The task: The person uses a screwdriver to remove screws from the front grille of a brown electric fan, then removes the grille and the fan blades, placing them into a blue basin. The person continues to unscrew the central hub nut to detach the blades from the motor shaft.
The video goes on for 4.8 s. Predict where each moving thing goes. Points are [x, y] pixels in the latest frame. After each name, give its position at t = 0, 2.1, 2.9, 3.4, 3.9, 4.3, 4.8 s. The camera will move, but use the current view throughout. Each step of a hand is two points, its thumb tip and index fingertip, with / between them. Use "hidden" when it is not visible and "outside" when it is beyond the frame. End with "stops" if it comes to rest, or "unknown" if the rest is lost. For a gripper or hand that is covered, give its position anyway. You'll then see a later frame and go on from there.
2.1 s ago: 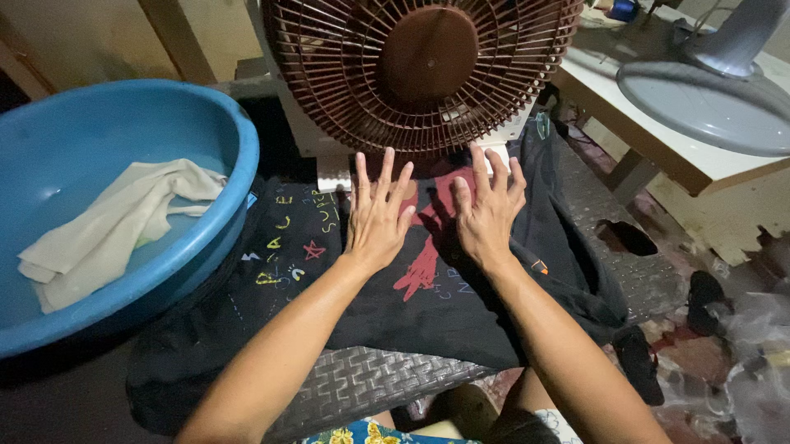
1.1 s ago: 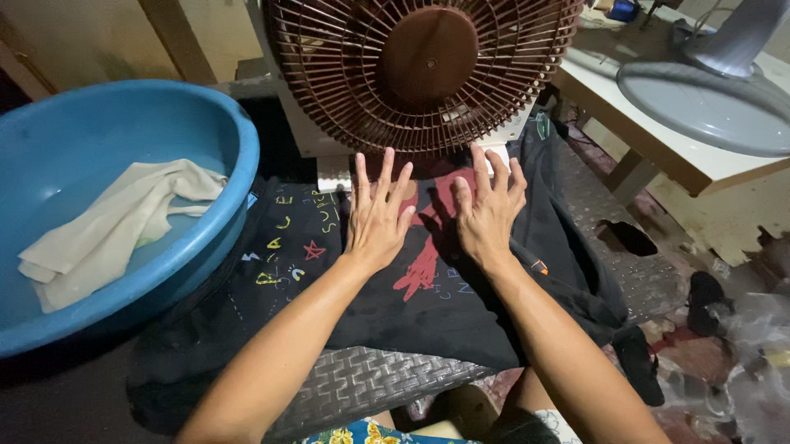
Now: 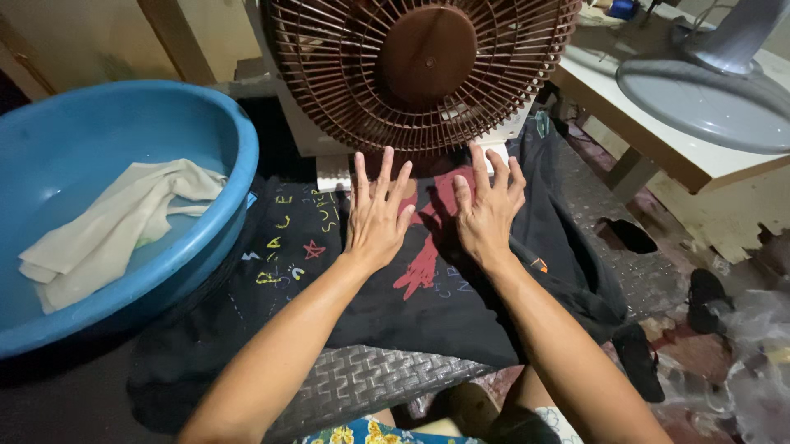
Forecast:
white box fan with brown grille: [428, 51] hidden hidden hidden [422, 34] stops
orange and black screwdriver: [539, 264] outside outside outside outside outside outside
right hand: [457, 182]/[472, 150] [616, 32]/outside outside outside outside outside outside

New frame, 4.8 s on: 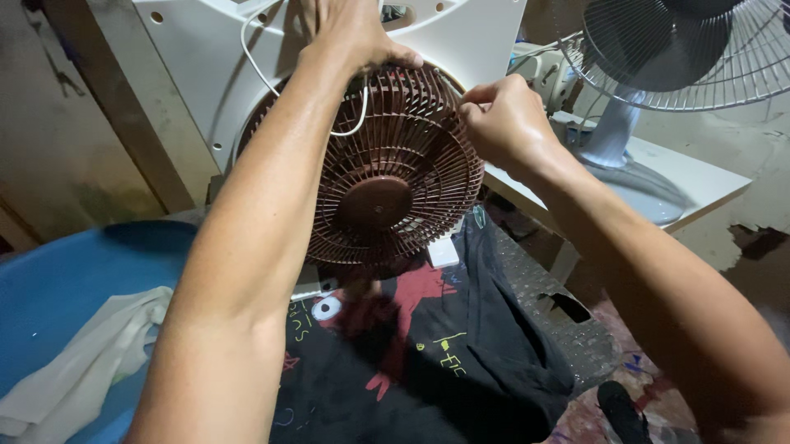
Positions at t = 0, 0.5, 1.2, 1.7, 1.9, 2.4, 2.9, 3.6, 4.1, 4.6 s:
left hand: [418, 67]/[379, 3] [418, 68]/outside [417, 68]/[382, 3] [419, 65]/[385, 7] [419, 63]/[388, 15] [418, 67]/[381, 3] [417, 69]/[379, 5] [418, 69]/[382, 4] [420, 68]/[378, 6] [419, 67]/[392, 16]
right hand: [474, 108]/[460, 111] [487, 107]/[485, 110] [484, 125]/[466, 107] [478, 102]/[460, 109] [462, 108]/[449, 112] [480, 122]/[477, 123] [474, 109]/[458, 120] [475, 110]/[455, 118] [483, 122]/[479, 104] [475, 109]/[455, 111]

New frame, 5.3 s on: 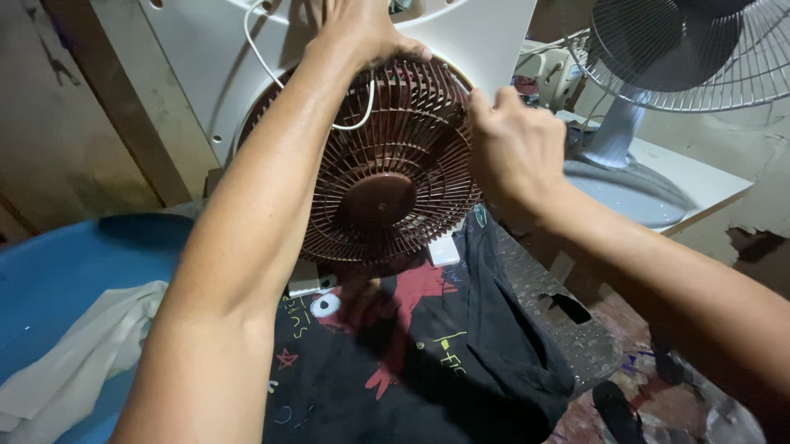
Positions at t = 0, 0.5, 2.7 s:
right hand: [489, 118]/[484, 94] [474, 111]/[455, 101] [490, 103]/[465, 118]

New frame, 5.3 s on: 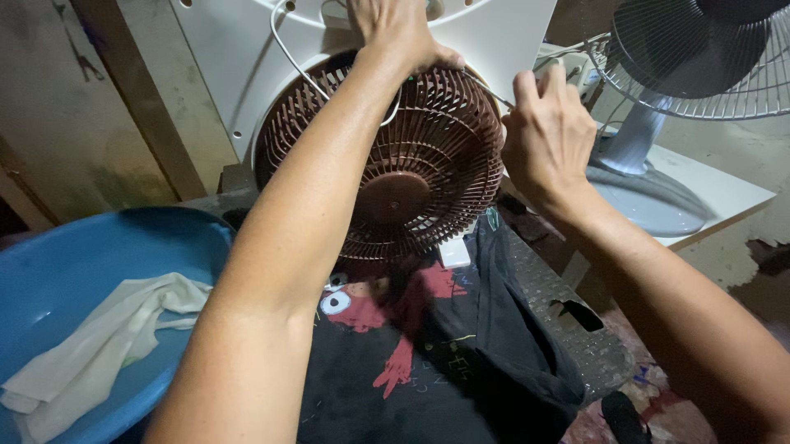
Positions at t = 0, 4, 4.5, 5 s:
orange and black screwdriver: [512, 107] [500, 329] [552, 279] [516, 299]
right hand: [514, 118]/[528, 96] [507, 345]/[506, 335] [557, 309]/[554, 296] [507, 310]/[514, 304]

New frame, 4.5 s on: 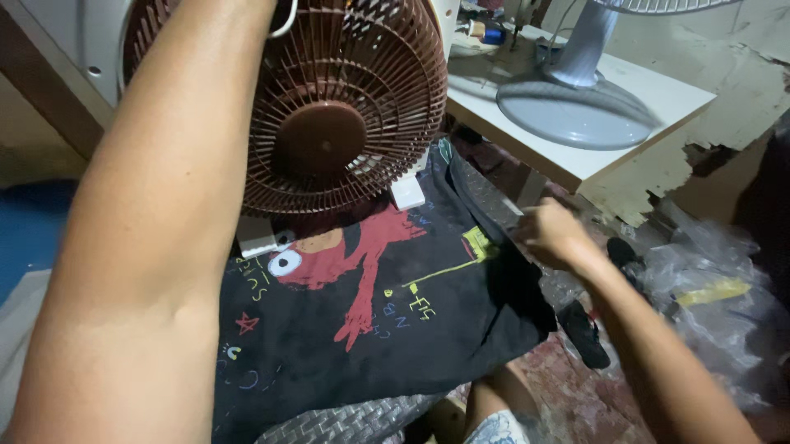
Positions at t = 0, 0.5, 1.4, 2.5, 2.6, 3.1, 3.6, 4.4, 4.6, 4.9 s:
white box fan with brown grille: hidden [317, 95] hidden [305, 90] [305, 90] [296, 73] [317, 73] [317, 93] [320, 84] [315, 80]
orange and black screwdriver: [520, 216] [486, 241] [484, 204] [440, 216] [431, 214] [444, 186] [451, 132] [454, 113] [457, 89] [460, 73]
right hand: [526, 245]/[523, 232] [477, 252]/[484, 246] [480, 212]/[472, 198] [437, 214]/[428, 195] [432, 211]/[424, 193] [436, 184]/[435, 163] [439, 133]/[459, 95] [437, 112]/[460, 70] [442, 93]/[453, 51] [446, 70]/[450, 27]

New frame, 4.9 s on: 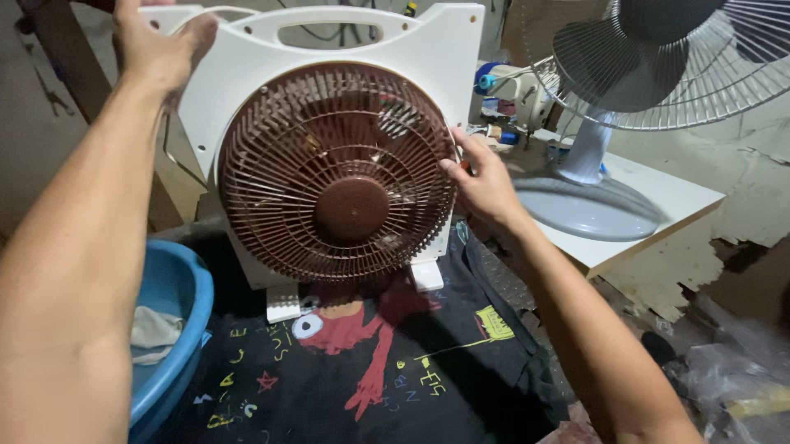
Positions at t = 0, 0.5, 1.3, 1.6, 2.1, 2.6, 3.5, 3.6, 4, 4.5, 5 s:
white box fan with brown grille: [342, 166] [371, 173] [354, 183] [353, 187] [347, 188] [348, 190] [359, 183] [361, 179] [365, 178] [358, 179] [357, 180]
orange and black screwdriver: [463, 164] [484, 151] [324, 146] [319, 149] [310, 148] [312, 150] [319, 142] [318, 134] [304, 123] [299, 125] [320, 129]
left hand: [209, 30]/[170, 6] [247, 22]/outside [255, 116]/[136, 7] [257, 117]/[138, 16] [257, 115]/[134, 19] [255, 116]/[132, 19] [263, 112]/[137, 29] [263, 108]/[157, 29] [268, 105]/[186, 46] [264, 105]/[157, 31] [262, 108]/[159, 36]
right hand: [451, 161]/[454, 129] [472, 155]/[476, 129] [328, 150]/[311, 127] [318, 154]/[311, 136] [310, 154]/[304, 139] [312, 152]/[306, 138] [325, 145]/[308, 128] [328, 144]/[313, 125] [340, 133]/[322, 132] [317, 141]/[320, 126] [338, 141]/[320, 124]

